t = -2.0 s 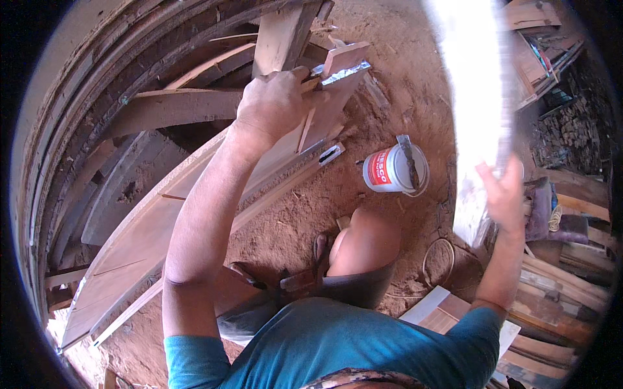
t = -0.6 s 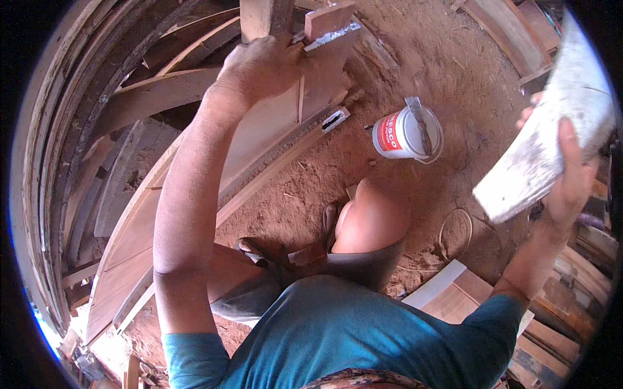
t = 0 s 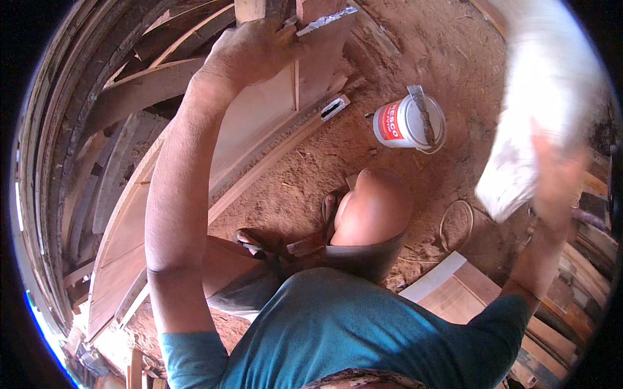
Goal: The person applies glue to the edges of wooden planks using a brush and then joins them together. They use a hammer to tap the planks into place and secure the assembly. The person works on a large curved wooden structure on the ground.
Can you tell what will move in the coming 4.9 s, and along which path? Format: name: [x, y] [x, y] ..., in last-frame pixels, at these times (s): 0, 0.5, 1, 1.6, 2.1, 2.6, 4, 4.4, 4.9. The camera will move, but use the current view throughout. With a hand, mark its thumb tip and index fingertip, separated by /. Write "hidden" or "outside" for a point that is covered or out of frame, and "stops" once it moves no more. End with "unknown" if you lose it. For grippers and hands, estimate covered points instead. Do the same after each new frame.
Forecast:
short whitish wooden block: [540, 97] [476, 93] [465, 101] [475, 123] [410, 116] [401, 134] [388, 127] [387, 116] [341, 76]
large wooden door panel: [136, 214] [136, 219] [135, 220] [204, 188] [206, 186] [189, 188] [192, 174] [127, 220] [130, 234]
left hand: [283, 50]/[291, 46] [286, 52]/[291, 44] [277, 49]/[289, 44] [274, 42]/[300, 36] [269, 46]/[296, 34] [231, 33]/[247, 18] [269, 34]/[254, 21] [254, 30]/[263, 22] [268, 21]/[254, 16]
right hand: [517, 128]/[515, 98] [485, 132]/[479, 108] [468, 127]/[466, 103] [466, 128]/[461, 104] [406, 113]/[408, 110] [383, 127]/[384, 124] [374, 115]/[377, 110] [366, 109]/[366, 108] [380, 47]/[391, 42]

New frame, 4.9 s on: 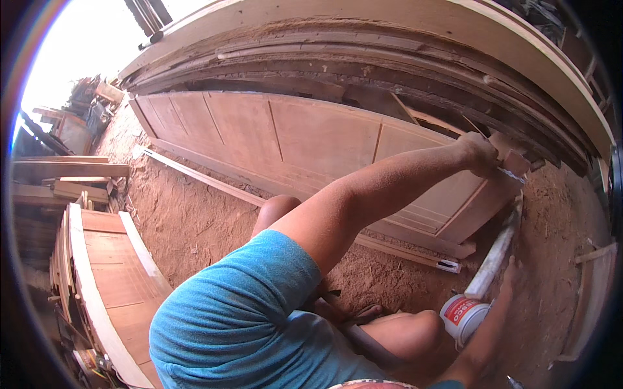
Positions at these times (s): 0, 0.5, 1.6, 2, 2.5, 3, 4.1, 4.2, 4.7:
long mortised wooden plank: [248, 197] [248, 197] [248, 197] [248, 197] [189, 171] [139, 154] [112, 120] [114, 121] [103, 110]
large wooden door panel: [282, 151] [225, 140] stops
left hand: [495, 178]/[490, 165] [511, 159]/[513, 135] [147, 278]/[150, 286] [183, 277]/[186, 283] [202, 214]/[218, 220] [134, 178]/[152, 174] [110, 129]/[127, 124] [105, 130]/[121, 124] [104, 135]/[119, 129]
right hand: [512, 256]/[520, 258] [495, 278]/[494, 278] [283, 272]/[320, 266] [279, 220]/[285, 199] [243, 200]/[248, 190] [182, 148]/[221, 168] [68, 144]/[108, 123] [81, 126]/[120, 134] [73, 107]/[106, 129]

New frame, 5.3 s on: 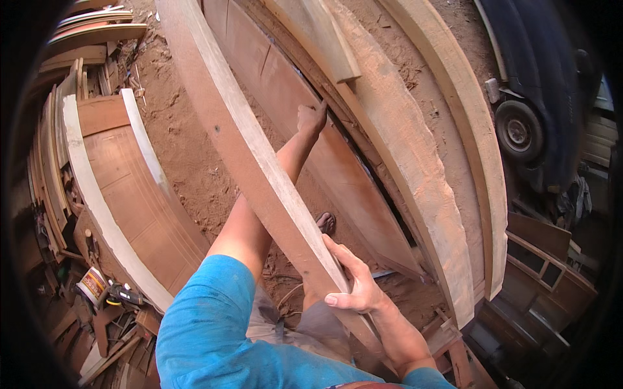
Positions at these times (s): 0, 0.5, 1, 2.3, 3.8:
long mortised wooden plank: [248, 156] [254, 174] [239, 191] [261, 206] [273, 164]
large wooden door panel: [316, 151] [302, 128] [307, 138] [319, 135] [273, 116]
left hand: [321, 102]/[309, 110] [333, 137]/[328, 119] [333, 142]/[332, 125] [335, 153]/[345, 130] [331, 140]/[308, 138]
right hand: [327, 302]/[324, 237] [338, 316]/[331, 255] [326, 316]/[321, 253] [328, 317]/[325, 260] [344, 296]/[337, 237]

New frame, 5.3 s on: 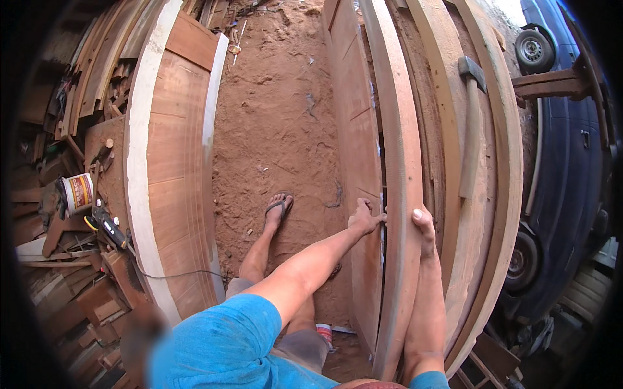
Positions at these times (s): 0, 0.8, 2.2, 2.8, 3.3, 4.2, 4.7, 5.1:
long mortised wooden plank: [402, 160] [404, 170] [414, 188] [412, 183] [412, 179] [387, 203] [378, 211] [373, 192]
large wooden door panel: [360, 156] [360, 162] [359, 168] [358, 165] [358, 165] [358, 175] [357, 185] [362, 202]
left hand: [387, 217]/[366, 204] [386, 216]/[365, 203] [381, 216]/[361, 205] [383, 218]/[362, 206] [382, 217]/[362, 205] [375, 217]/[357, 203] [354, 208]/[353, 209] [333, 195]/[341, 202]
right hand: [417, 213]/[401, 193] [418, 221]/[399, 203] [428, 221]/[405, 215] [430, 246]/[404, 235] [427, 168]/[401, 177] [398, 220]/[382, 216] [376, 245]/[385, 226] [375, 253]/[386, 245]

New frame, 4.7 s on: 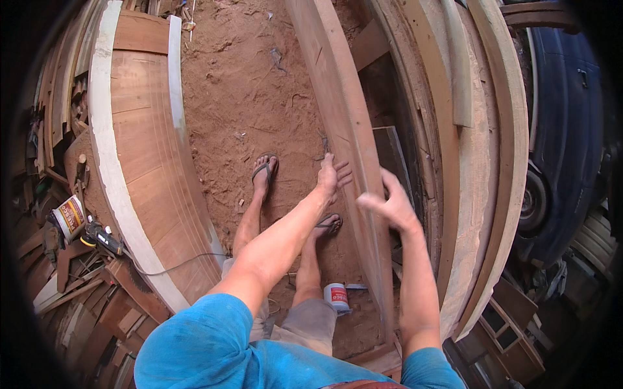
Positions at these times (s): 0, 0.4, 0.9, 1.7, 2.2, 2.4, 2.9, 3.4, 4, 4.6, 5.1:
long mortised wooden plank: [363, 156] [354, 135] [378, 224] [416, 247] [439, 245] [442, 247] [433, 232] [392, 250] [375, 188] [386, 152] [387, 205]
large wooden door panel: [339, 131] [343, 148] [369, 236] [376, 217] [377, 227] [377, 233] [375, 240] [366, 209] [349, 187] [349, 154] [358, 201]
axe with wooden handle: [458, 44] [458, 44] [458, 44] [458, 44] [458, 44] [458, 44] [458, 44] [458, 44] [458, 44] [477, 112] [413, 321]
left hand: [339, 157]/[340, 158] [310, 146]/[323, 152] [377, 253]/[405, 228] [394, 222]/[418, 213] [413, 222]/[427, 210] [418, 221]/[434, 207] [411, 205]/[435, 201] [383, 241]/[404, 236] [381, 259]/[396, 247] [394, 253]/[396, 249] [397, 246]/[416, 225]
right hand: [365, 195]/[374, 172] [368, 204]/[379, 194] [372, 254]/[386, 251] [382, 313]/[385, 310] [390, 311]/[393, 306] [390, 312]/[392, 307] [389, 312]/[392, 306] [388, 314]/[390, 310] [445, 242]/[460, 240] [480, 142]/[487, 144] [382, 308]/[399, 307]

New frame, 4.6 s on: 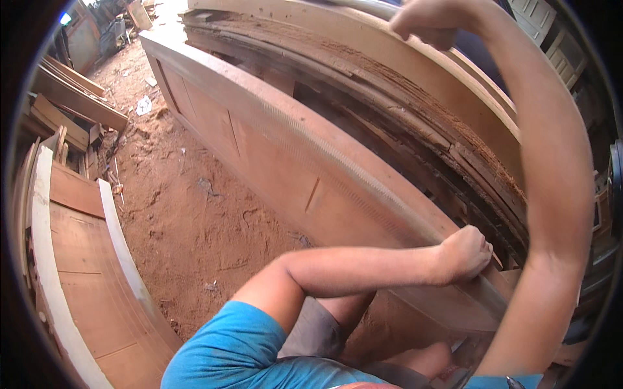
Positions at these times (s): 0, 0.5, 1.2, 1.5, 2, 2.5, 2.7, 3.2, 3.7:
long mortised wooden plank: [350, 170] [404, 206] [419, 201] [415, 204] [434, 231] [429, 214] [413, 204] [410, 203] [445, 235]
large wooden door panel: [316, 209] [370, 236] [385, 240] [382, 240] [403, 259] [398, 259] [380, 246] [372, 242] [410, 268]
axe with wooden handle: [370, 7] [575, 235] [482, 359] [436, 352] [461, 374] [555, 353] [539, 353] [525, 363] [501, 352]
left hand: [463, 253]/[459, 247] [462, 227]/[452, 197] [462, 205]/[453, 169] [458, 207]/[446, 172] [445, 208]/[436, 185] [408, 168]/[407, 165] [387, 147]/[387, 144] [369, 139]/[360, 134] [430, 218]/[437, 180]
right hand: [402, 32]/[410, 35] [524, 299]/[534, 276] [457, 336]/[463, 333] [422, 322]/[435, 326] [436, 339]/[447, 340] [560, 350]/[556, 346] [553, 326]/[550, 329] [533, 327]/[530, 332] [501, 340]/[496, 343]

